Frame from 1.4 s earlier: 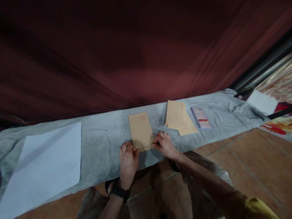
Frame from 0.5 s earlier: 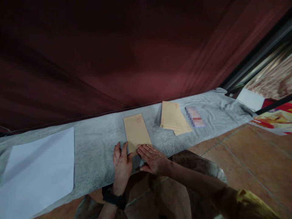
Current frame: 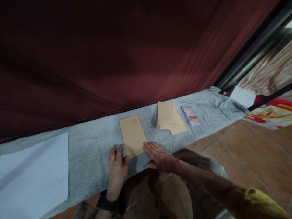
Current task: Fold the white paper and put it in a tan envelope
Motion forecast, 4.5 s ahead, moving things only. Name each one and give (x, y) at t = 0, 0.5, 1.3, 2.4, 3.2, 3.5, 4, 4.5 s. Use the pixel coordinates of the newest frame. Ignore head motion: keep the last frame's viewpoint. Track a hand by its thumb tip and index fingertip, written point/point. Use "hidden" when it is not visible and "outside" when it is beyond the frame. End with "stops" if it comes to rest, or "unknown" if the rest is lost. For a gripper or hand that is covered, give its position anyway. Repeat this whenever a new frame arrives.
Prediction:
tan envelope: (133, 136) (133, 135) (135, 135) (171, 114) (167, 115) stops
white sheet of paper: (31, 178) (31, 178) (31, 178) (31, 178) (31, 178) (31, 178) (21, 188) outside
left hand: (125, 155)/(122, 146) (129, 152)/(126, 148) (137, 150)/(136, 149) (132, 152)/(133, 153) (105, 154)/(107, 155) (20, 195)/outside (6, 213)/outside outside
right hand: (147, 168)/(144, 149) (149, 165)/(146, 148) (148, 151)/(139, 142) (174, 123)/(178, 123) (167, 134)/(162, 134) (148, 146)/(147, 146) (141, 149)/(141, 149) (140, 148)/(141, 147)

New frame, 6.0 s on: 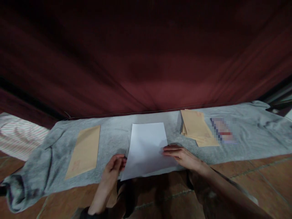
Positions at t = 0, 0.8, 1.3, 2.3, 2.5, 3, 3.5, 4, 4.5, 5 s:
white sheet of paper: (150, 149) (147, 140) stops
left hand: (124, 157)/(125, 157) (135, 147)/(135, 152) (133, 144)/(132, 150) (133, 144)/(131, 146) stops
right hand: (172, 156)/(162, 155) (165, 138)/(165, 145) (165, 138)/(166, 142) (164, 135)/(166, 140) (164, 135)/(166, 140) (164, 135)/(166, 139) (164, 135)/(166, 140) (164, 135)/(167, 140) (164, 135)/(160, 129) (158, 137)/(156, 132)

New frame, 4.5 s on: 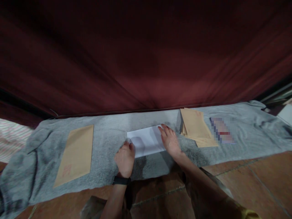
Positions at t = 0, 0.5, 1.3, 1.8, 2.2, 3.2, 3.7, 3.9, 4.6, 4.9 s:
left hand: (131, 145)/(128, 147) (131, 146)/(129, 147) (155, 147)/(155, 134) (153, 147)/(150, 137) (150, 149)/(146, 138) (142, 155)/(133, 143) (142, 156)/(133, 144) (140, 156)/(133, 144) (130, 158)/(126, 147) (130, 158)/(126, 147)
right hand: (164, 136)/(160, 129) (157, 137)/(155, 132) (156, 143)/(155, 132) (154, 142)/(156, 131) (153, 142)/(156, 131) (160, 142)/(161, 131) (143, 156)/(142, 143) (146, 153)/(145, 142) (161, 148)/(161, 137) (166, 147)/(165, 137)

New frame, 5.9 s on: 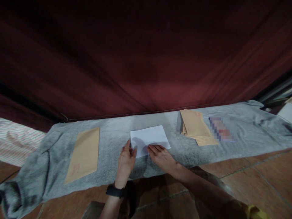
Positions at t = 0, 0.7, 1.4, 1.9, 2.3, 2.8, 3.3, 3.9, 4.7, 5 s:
white sheet of paper: (149, 141) (148, 141) (150, 151) (151, 155) (150, 147) (151, 150) (149, 146) stops
left hand: (135, 148)/(130, 141) (136, 150)/(138, 148) (141, 155)/(146, 147) (136, 164)/(148, 158) (140, 158)/(142, 154) (139, 161)/(142, 159) (140, 152)/(142, 154) (140, 146)/(139, 151) (140, 146)/(139, 149) (141, 146)/(139, 149)
right hand: (152, 155)/(147, 150) (156, 151)/(147, 147) (165, 150)/(158, 150) (166, 156)/(158, 155) (165, 152)/(159, 150) (165, 153)/(161, 152) (162, 150)/(163, 153) (163, 148)/(165, 152) stops

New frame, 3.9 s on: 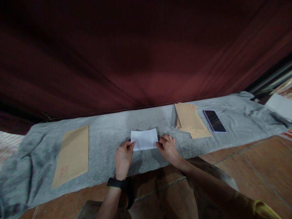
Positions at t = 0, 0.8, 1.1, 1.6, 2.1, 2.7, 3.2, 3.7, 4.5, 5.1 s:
left hand: (134, 143)/(133, 148) (134, 143)/(132, 146) (134, 143)/(132, 146) (134, 143)/(132, 146) (134, 143)/(131, 146) (133, 143)/(131, 146) (133, 143)/(131, 145) (134, 143)/(131, 146) (134, 144)/(131, 144) (151, 146)/(150, 136)
right hand: (157, 144)/(159, 147) (157, 143)/(159, 146) (157, 143)/(159, 146) (157, 143)/(159, 145) (157, 143)/(159, 145) (157, 144)/(159, 145) (157, 145)/(152, 136) stops

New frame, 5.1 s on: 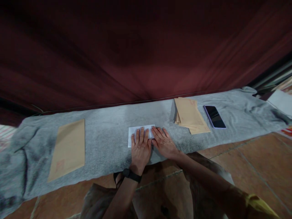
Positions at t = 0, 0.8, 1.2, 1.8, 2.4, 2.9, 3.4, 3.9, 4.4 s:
left hand: (149, 141)/(148, 131) (146, 142)/(141, 131) (146, 142)/(141, 132) (146, 142)/(140, 132) (146, 142)/(140, 131) (146, 142)/(141, 132) (147, 142)/(141, 132) (146, 143)/(143, 132) (144, 146)/(140, 135)
right hand: (153, 141)/(151, 131) (155, 141)/(152, 131) (158, 138)/(155, 133) (157, 142)/(157, 142) (157, 141)/(157, 143) (157, 142)/(157, 143) (160, 142)/(157, 138) (150, 144)/(147, 134) (151, 146)/(150, 133)

